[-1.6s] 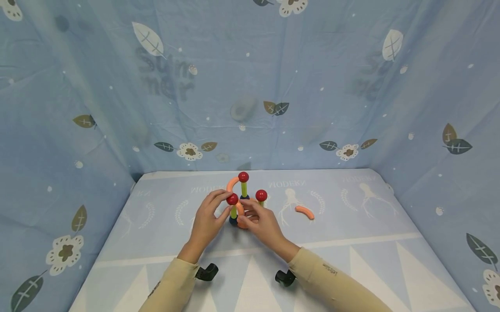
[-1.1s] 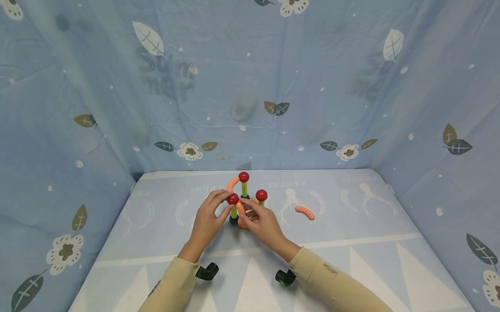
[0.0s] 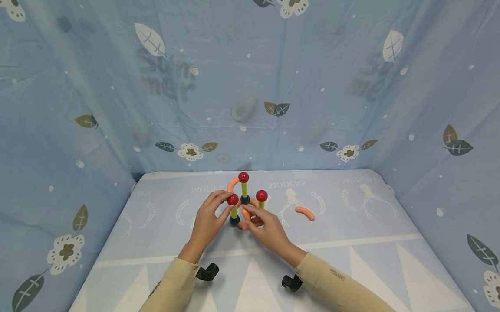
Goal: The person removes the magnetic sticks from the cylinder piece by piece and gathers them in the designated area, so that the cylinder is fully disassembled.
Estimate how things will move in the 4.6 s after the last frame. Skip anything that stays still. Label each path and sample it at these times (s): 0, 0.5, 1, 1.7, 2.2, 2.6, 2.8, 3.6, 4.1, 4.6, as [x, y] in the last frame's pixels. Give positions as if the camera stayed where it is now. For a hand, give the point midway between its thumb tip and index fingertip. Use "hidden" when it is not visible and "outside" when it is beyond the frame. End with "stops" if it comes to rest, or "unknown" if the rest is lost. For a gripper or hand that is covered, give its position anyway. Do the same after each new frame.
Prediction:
curved orange magnetic stick: [247, 217] [266, 225] [289, 222] [324, 220] [325, 221] [325, 222] [325, 222] hidden hidden [326, 224]
left hand: [230, 201] [230, 201] [231, 201] [231, 201] [231, 201] [231, 202] [231, 201] [226, 203] [224, 209] [226, 214]
right hand: [242, 216] [261, 222] [286, 221] [319, 218] [322, 220] [321, 220] [321, 220] [313, 217] [302, 219] [286, 221]

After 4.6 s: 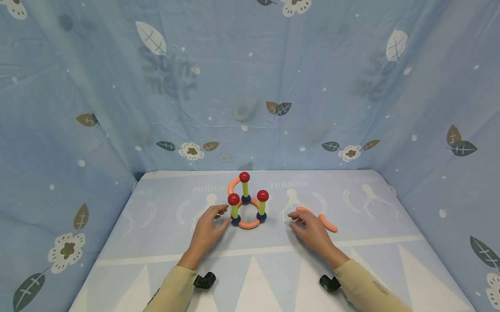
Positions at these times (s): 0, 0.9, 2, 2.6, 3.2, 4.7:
curved orange magnetic stick: [231, 185] [231, 185] [231, 198] [231, 199] [232, 199] [235, 203]
red magnetic ball: [234, 199] [234, 199] [243, 207] [245, 208] [245, 208] [249, 208]
left hand: [227, 214] [232, 220] [239, 229] [236, 227] [225, 213] [231, 208]
right hand: [287, 222] [263, 217] [262, 209] [263, 210] [257, 224] [248, 228]

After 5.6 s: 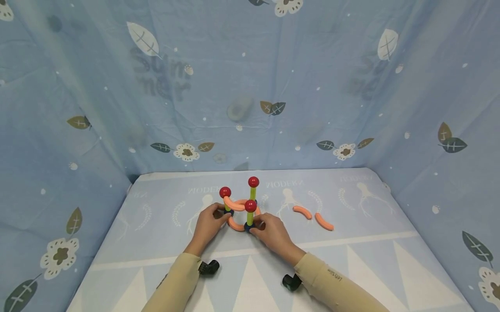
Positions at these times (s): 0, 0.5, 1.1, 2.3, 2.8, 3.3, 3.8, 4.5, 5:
curved orange magnetic stick: [234, 205] [239, 206] [242, 206] [243, 206] [244, 205] [243, 206] [240, 209] [236, 210] [229, 210]
red magnetic ball: [251, 205] [256, 200] stops
left hand: [226, 211] [225, 216] [226, 219] [236, 207] [238, 209] [238, 209] [237, 210] [238, 208] [238, 204]
right hand: [249, 227] [253, 222] [255, 218] [257, 199] [253, 199] stops

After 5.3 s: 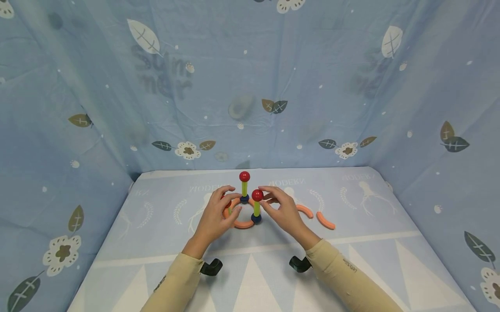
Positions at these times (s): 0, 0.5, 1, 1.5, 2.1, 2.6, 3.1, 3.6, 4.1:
left hand: [240, 203] [238, 202] [239, 202] [238, 202] [227, 195] [223, 198] [225, 196] stops
right hand: [257, 196] [259, 209] [237, 224] [229, 228] [229, 226] [231, 223] [232, 221] [232, 218] [231, 212]

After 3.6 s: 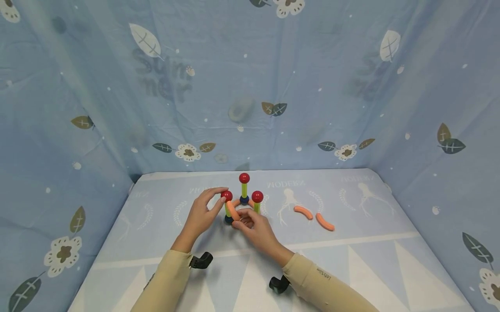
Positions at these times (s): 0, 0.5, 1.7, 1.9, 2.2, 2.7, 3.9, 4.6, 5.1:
curved orange magnetic stick: [233, 211] [235, 212] [233, 213] [235, 215] [242, 220] [269, 225] [298, 219] stops
left hand: [225, 194] [225, 195] [225, 196] [225, 196] [225, 196] [225, 196] [224, 197] [224, 198] [221, 205]
right hand: [231, 220] [230, 213] [228, 212] [229, 214] [234, 220] [262, 223] [292, 219] stops

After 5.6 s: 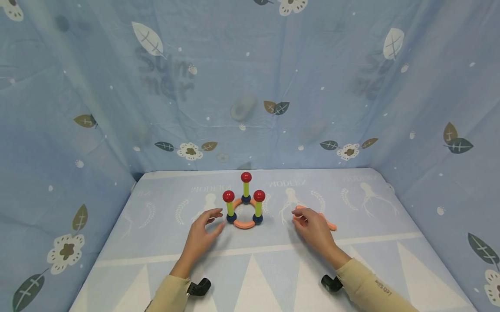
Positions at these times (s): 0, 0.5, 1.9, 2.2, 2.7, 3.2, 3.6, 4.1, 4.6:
red magnetic ball: [259, 196] [259, 196] [259, 195] [259, 196] [259, 195] [265, 190] [275, 188] stops
left hand: [221, 217] [237, 222] [256, 207] stops
right hand: [291, 218] [280, 217] [255, 196] [256, 196] [256, 196] [262, 190] [271, 187] stops

